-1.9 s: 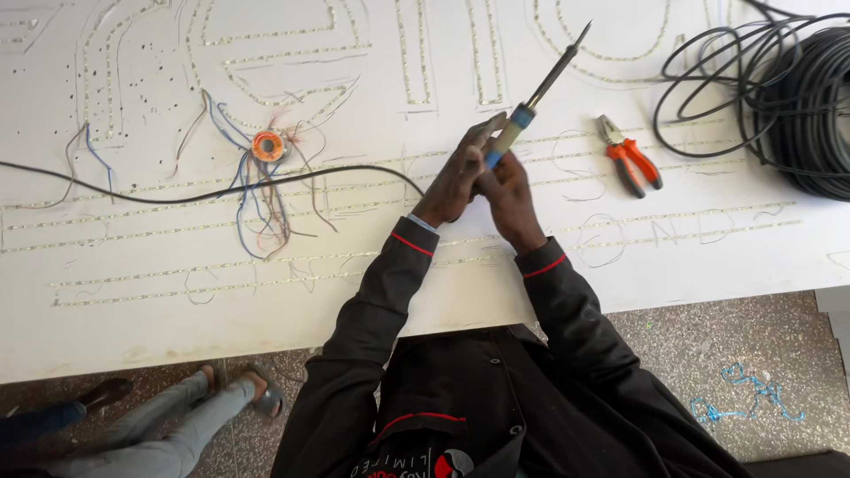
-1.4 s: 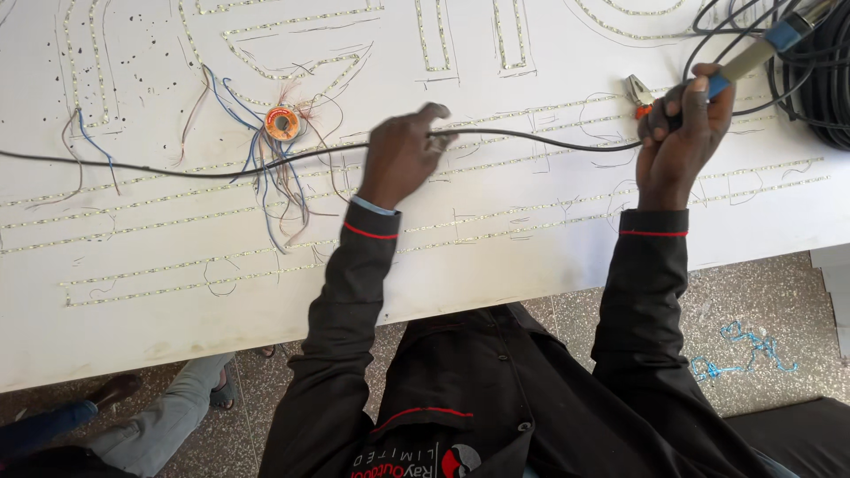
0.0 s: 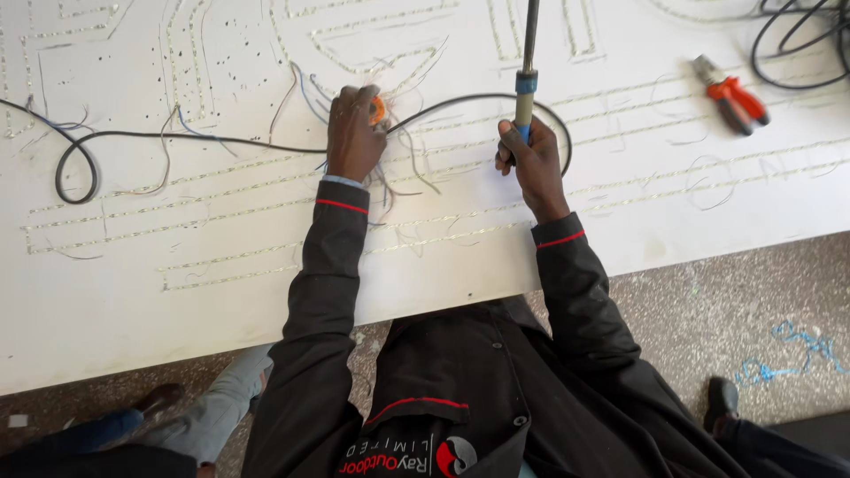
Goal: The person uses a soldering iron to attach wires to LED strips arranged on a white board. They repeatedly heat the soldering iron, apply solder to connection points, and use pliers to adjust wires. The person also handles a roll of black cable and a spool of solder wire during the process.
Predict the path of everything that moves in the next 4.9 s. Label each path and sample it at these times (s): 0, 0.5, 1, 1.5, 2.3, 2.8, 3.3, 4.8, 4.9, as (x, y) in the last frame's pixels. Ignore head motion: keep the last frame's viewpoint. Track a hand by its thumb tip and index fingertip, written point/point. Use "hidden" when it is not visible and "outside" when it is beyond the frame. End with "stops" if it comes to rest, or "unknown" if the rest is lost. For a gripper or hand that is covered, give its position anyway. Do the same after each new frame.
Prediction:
blue-handled soldering iron: (526, 84) (485, 17) outside outside (617, 2) outside outside outside outside
orange spool of solder wire: (373, 110) (394, 77) (419, 41) (456, 49) (479, 41) stops
left hand: (380, 125)/(375, 88) (413, 99)/(404, 56) (427, 57)/(424, 15) (488, 59)/(477, 2) (447, 2)/(446, 9) outside (479, 21)/(481, 29) (496, 8)/(483, 18) (501, 15)/(496, 1)
right hand: (502, 120)/(508, 136) (456, 69)/(465, 72) (554, 62)/(568, 50) (588, 46)/(602, 34) (608, 47)/(641, 10) outside (617, 3)/outside outside outside

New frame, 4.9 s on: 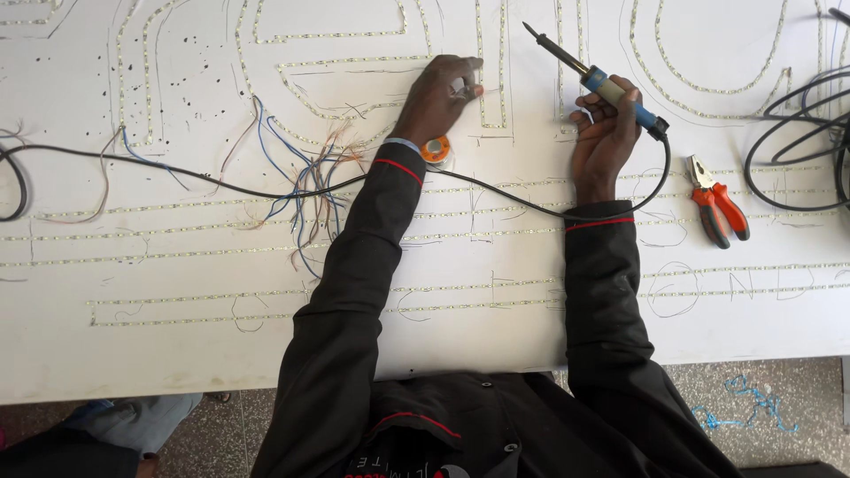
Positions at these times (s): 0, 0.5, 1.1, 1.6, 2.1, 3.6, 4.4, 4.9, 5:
blue-handled soldering iron: (595, 80) (590, 80) (579, 91) (558, 96) (557, 98) (554, 104) stops
left hand: (479, 88)/(476, 72) (464, 121)/(479, 113) (455, 85)/(456, 83) (459, 88)/(458, 91) (460, 84)/(453, 91) (456, 90)/(462, 83) stops
right hand: (632, 94)/(608, 84) (635, 89)/(607, 79) (609, 93)/(600, 92) (568, 117)/(577, 106) (571, 114)/(572, 106) (572, 115)/(570, 110) stops

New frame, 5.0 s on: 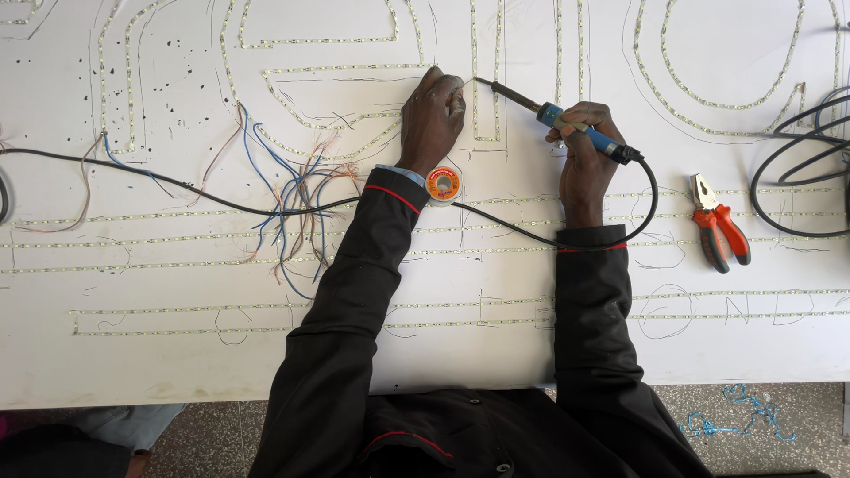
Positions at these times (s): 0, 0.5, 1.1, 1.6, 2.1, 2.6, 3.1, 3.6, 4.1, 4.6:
blue-handled soldering iron: (550, 116) (550, 117) (549, 116) (553, 115) (570, 105) (569, 110) (554, 115) (571, 108) (551, 113) (587, 108)
left hand: (452, 96)/(459, 91) (454, 93)/(459, 93) (457, 91)/(462, 89) (445, 91)/(460, 80) (446, 86)/(453, 72) (449, 81)/(453, 81) (454, 81)/(451, 86) (448, 94)/(455, 88) (441, 91)/(451, 82) (440, 85)/(446, 72)
right hand: (566, 128)/(566, 126) (563, 128)/(564, 127) (561, 125)/(562, 126) (578, 121)/(567, 126) (595, 120)/(588, 113) (603, 118)/(592, 117) (588, 115)/(575, 119) (611, 114)/(591, 112) (584, 112)/(571, 114) (622, 114)/(603, 110)

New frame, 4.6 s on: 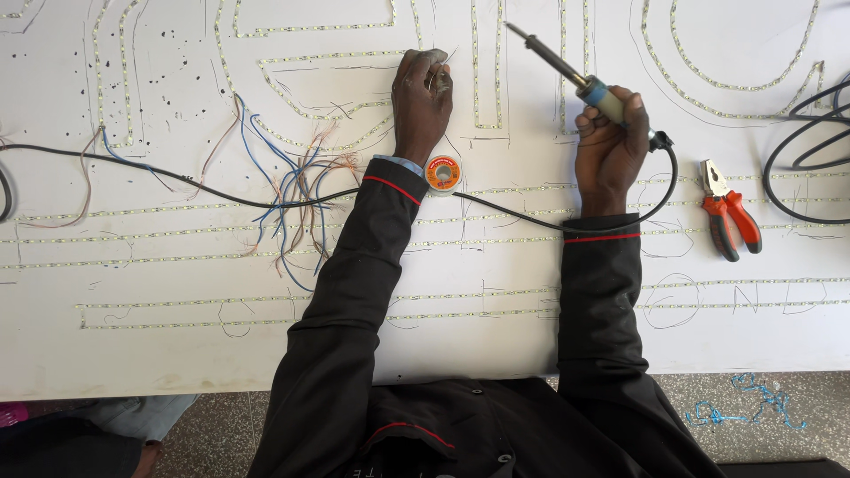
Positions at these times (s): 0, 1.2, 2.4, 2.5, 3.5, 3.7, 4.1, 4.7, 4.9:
blue-handled soldering iron: (592, 92) (578, 108) (567, 109) stops
left hand: (439, 70)/(445, 57) (447, 105)/(446, 105) (454, 103)/(453, 104) stops
right hand: (629, 97)/(609, 93) (610, 113)/(611, 105) (593, 116)/(592, 108) stops

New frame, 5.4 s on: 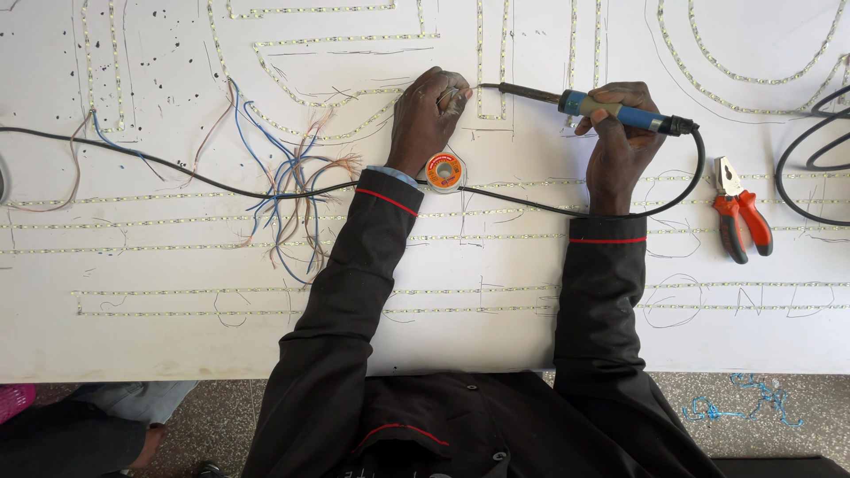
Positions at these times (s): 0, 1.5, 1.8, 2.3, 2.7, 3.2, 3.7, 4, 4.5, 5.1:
blue-handled soldering iron: (571, 102) (575, 103) (574, 103) (574, 104) (574, 104) (583, 101) (786, 52) (588, 113) (799, 113) (682, 81)
left hand: (465, 90)/(464, 91) (463, 92)/(469, 90) (466, 90)/(470, 91) (467, 90)/(471, 89) (468, 92)/(469, 93) (470, 86)/(466, 87) (460, 82)/(445, 90) (457, 74)/(447, 80) (447, 80)/(435, 91) (431, 60)/(434, 58)
right hand: (597, 109)/(598, 105) (598, 111)/(601, 106) (599, 108)/(600, 104) (597, 109)/(600, 106) (599, 111)/(600, 107) (610, 106)/(610, 104) (753, 112)/(775, 84) (601, 119)/(602, 112) (803, 175)/(843, 140) (748, 118)/(729, 95)

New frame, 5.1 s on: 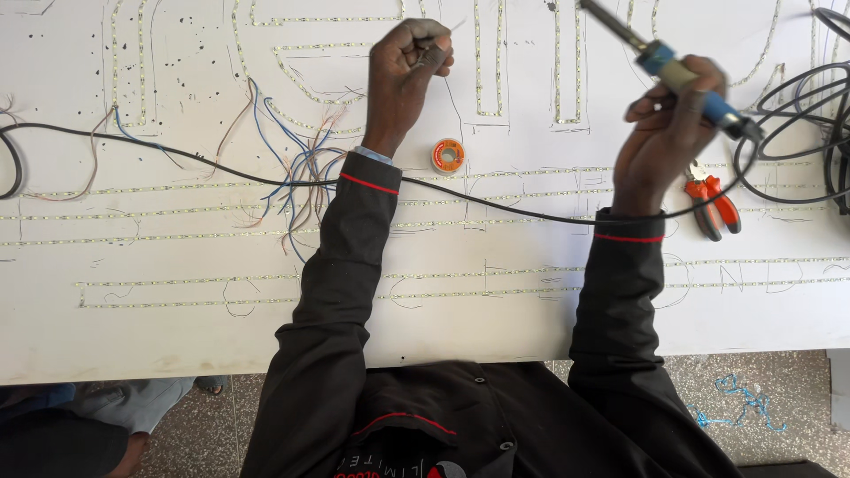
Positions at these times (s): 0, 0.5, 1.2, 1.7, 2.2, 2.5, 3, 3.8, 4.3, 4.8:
blue-handled soldering iron: (656, 58) (580, 91) (558, 105) (557, 105) (557, 105) (562, 104) (559, 106) (559, 105) (570, 102) (612, 90)
left hand: (445, 42)/(446, 42) (464, 84)/(458, 88) (464, 88)/(461, 92) (466, 87)/(461, 93) (466, 87)/(462, 92) (468, 87)/(463, 93) (469, 87)/(466, 93) (469, 88)/(469, 91) (469, 81)/(466, 85) (465, 76)/(459, 81)
right hand: (713, 83)/(695, 69) (599, 101)/(603, 97) (582, 108)/(578, 108) (580, 108)/(577, 107) (580, 108)/(576, 107) (586, 107)/(581, 106) (583, 108)/(579, 107) (584, 107)/(579, 107) (595, 104)/(588, 105) (643, 104)/(615, 99)

